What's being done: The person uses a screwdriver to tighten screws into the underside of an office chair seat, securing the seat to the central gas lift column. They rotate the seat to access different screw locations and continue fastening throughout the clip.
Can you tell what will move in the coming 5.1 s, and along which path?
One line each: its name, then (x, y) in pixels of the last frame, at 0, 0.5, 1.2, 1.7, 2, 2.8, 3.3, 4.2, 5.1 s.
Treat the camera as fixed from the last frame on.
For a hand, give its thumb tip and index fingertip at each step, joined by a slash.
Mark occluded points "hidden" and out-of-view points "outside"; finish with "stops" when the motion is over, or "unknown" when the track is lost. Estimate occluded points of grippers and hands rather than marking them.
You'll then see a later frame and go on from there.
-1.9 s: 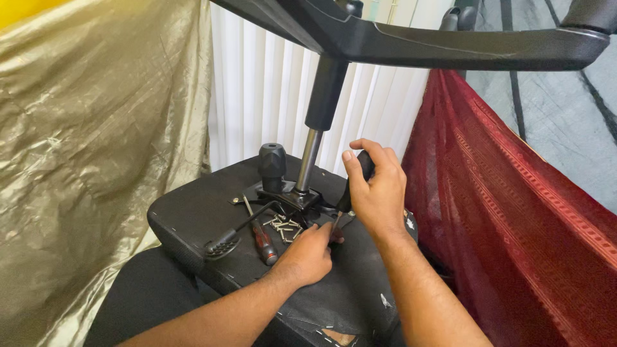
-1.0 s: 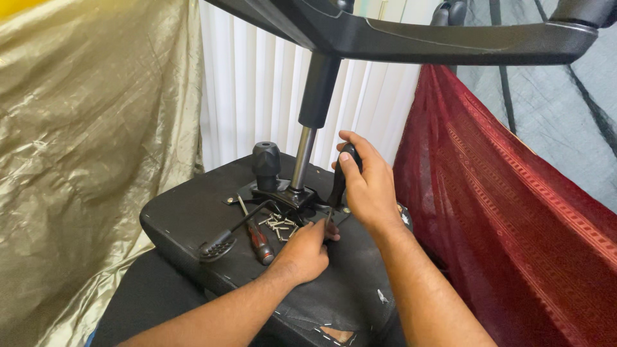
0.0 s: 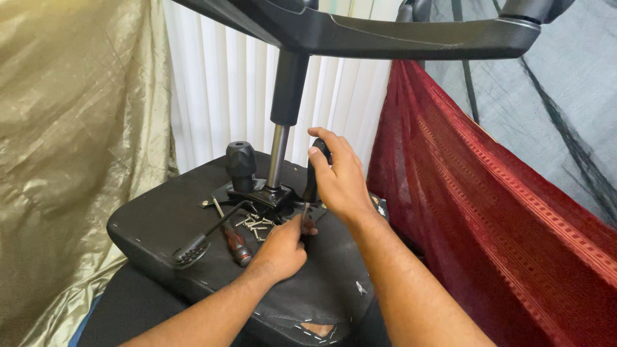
right hand: (312, 149)/(310, 129) (300, 154)/(307, 137) (308, 142)/(306, 123) (300, 157)/(309, 140) (315, 153)/(314, 124) (302, 153)/(312, 137) (303, 152)/(309, 134) (319, 147)/(314, 125) (312, 155)/(316, 130)

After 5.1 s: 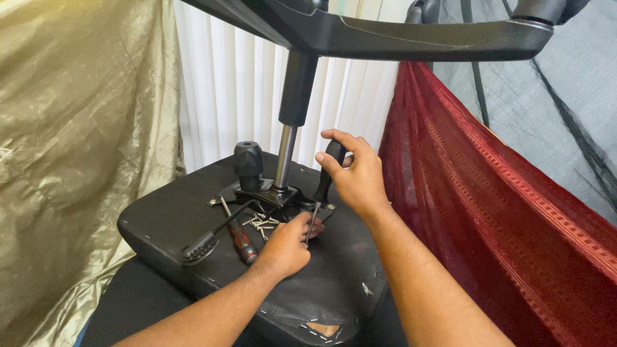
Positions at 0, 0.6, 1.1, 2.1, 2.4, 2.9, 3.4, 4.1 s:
right hand: (320, 159)/(324, 133) (320, 160)/(323, 136) (315, 158)/(321, 140) (319, 154)/(322, 137) (328, 144)/(325, 127) (320, 143)/(320, 131) (321, 148)/(326, 137) (325, 149)/(326, 136)

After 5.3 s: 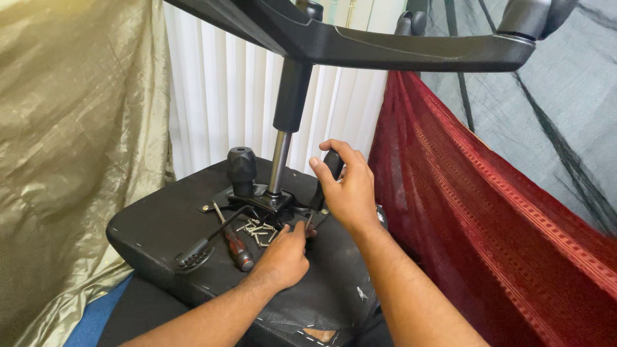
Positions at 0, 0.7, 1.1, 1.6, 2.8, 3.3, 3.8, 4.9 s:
right hand: (316, 165)/(325, 149) (320, 153)/(317, 131) (320, 157)/(322, 138) (320, 160)/(322, 136) (320, 159)/(320, 141) (324, 152)/(318, 137) (315, 153)/(314, 138) (314, 157)/(323, 147)

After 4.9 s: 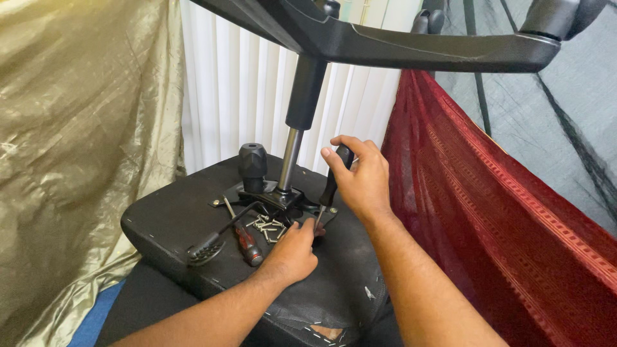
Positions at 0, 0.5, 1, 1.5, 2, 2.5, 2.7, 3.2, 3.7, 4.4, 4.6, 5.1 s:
right hand: (327, 155)/(337, 146) (328, 159)/(338, 144) (328, 155)/(332, 139) (328, 155)/(324, 136) (333, 153)/(326, 136) (329, 153)/(332, 140) (333, 150)/(326, 130) (336, 151)/(334, 129) (340, 155)/(343, 136) (335, 154)/(333, 133) (334, 162)/(332, 138) (329, 170)/(330, 137)

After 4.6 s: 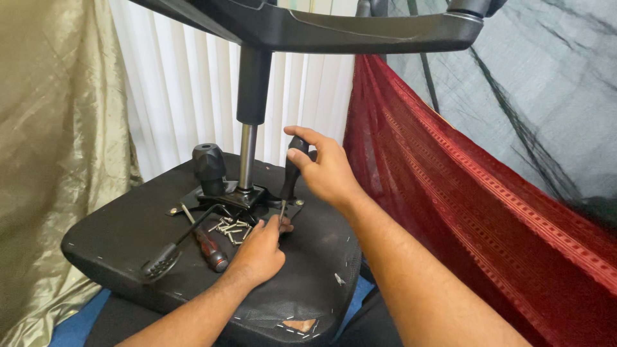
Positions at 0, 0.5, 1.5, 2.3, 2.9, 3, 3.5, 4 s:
right hand: (290, 155)/(287, 132) (286, 165)/(284, 131) (282, 151)/(278, 130) (279, 152)/(284, 137) (287, 153)/(288, 136) (285, 149)/(281, 124) (280, 154)/(273, 126) (276, 154)/(269, 130)

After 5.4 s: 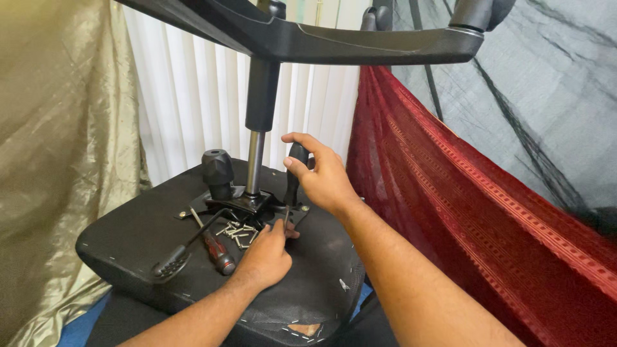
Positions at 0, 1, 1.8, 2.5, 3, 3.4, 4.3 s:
right hand: (288, 165)/(287, 142) (278, 164)/(280, 139) (290, 162)/(292, 141) (284, 162)/(277, 136) (283, 160)/(277, 133) (278, 167)/(283, 146) (280, 164)/(283, 144)

